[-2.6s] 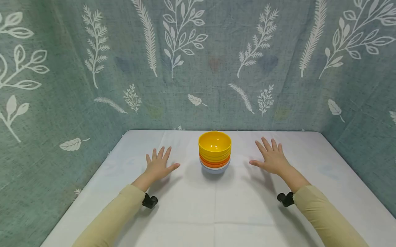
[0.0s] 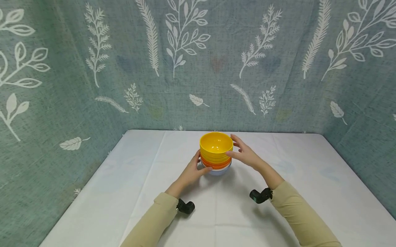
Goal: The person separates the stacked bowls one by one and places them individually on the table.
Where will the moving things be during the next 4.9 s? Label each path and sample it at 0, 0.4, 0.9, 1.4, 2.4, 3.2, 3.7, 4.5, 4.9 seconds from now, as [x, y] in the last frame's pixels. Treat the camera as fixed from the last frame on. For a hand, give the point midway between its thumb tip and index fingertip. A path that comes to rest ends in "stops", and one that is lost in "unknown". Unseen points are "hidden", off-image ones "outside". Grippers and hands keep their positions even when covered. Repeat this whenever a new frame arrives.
yellow plastic bowl: [217, 143] [217, 143] [216, 144] [216, 143] [216, 144] [217, 141] [223, 135] [254, 125] [283, 126]
right hand: [221, 143] [217, 143] [215, 144] [215, 143] [215, 142] [215, 141] [221, 134] [253, 125] [281, 126]

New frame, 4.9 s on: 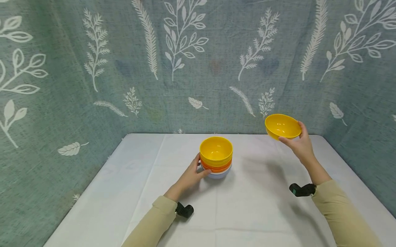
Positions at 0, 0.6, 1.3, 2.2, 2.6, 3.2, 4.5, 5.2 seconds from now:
yellow plastic bowl: [283, 128] [310, 136] [322, 149] [317, 156] stops
right hand: [281, 128] [309, 137] [320, 150] [315, 156] [316, 158] [321, 150] [251, 141] [223, 148]

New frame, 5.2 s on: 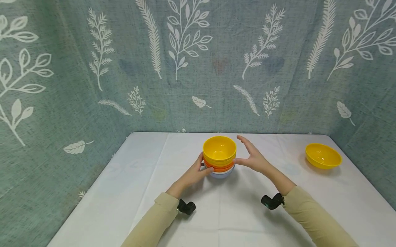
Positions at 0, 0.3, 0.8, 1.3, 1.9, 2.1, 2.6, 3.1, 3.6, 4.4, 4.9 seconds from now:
yellow plastic bowl: [220, 148] [220, 148] [219, 149] [219, 148] [219, 148] [219, 148] [219, 148] [219, 146] [226, 137] [252, 129] [271, 132]

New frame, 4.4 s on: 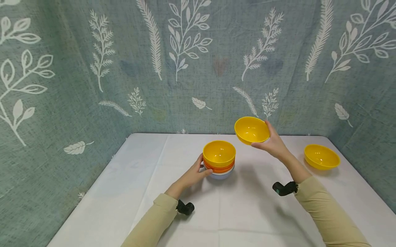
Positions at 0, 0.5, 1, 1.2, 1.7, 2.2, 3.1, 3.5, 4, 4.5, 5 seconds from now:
yellow plastic bowl: [252, 130] [270, 133] [277, 139] [277, 142] [274, 148] [273, 152] [268, 149] stops
right hand: [251, 130] [268, 133] [275, 139] [274, 142] [272, 146] [270, 150] [270, 152] [270, 151] [269, 149] [263, 138] [237, 144]

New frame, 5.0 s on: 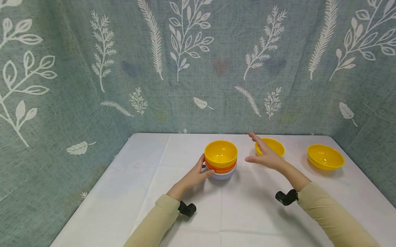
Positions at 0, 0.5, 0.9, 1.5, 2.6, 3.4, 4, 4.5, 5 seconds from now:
yellow plastic bowl: [221, 153] [221, 153] [221, 153] [221, 152] [221, 152] [230, 143] [252, 142] [280, 145] [305, 155]
right hand: [239, 144] [223, 150] [219, 150] [218, 151] [218, 151] [227, 143] [250, 143] [278, 145] [303, 156]

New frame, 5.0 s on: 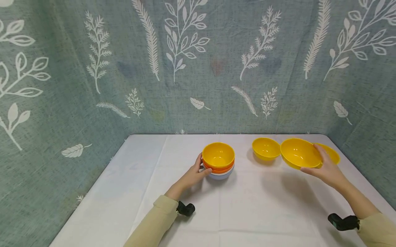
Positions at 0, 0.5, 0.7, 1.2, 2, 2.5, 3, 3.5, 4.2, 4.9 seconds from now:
yellow plastic bowl: [301, 154] [330, 166] [336, 172] [344, 183] stops
right hand: [299, 154] [329, 166] [335, 170] [344, 182] [348, 184] [343, 164] [314, 146] [268, 141] [227, 148] [215, 154]

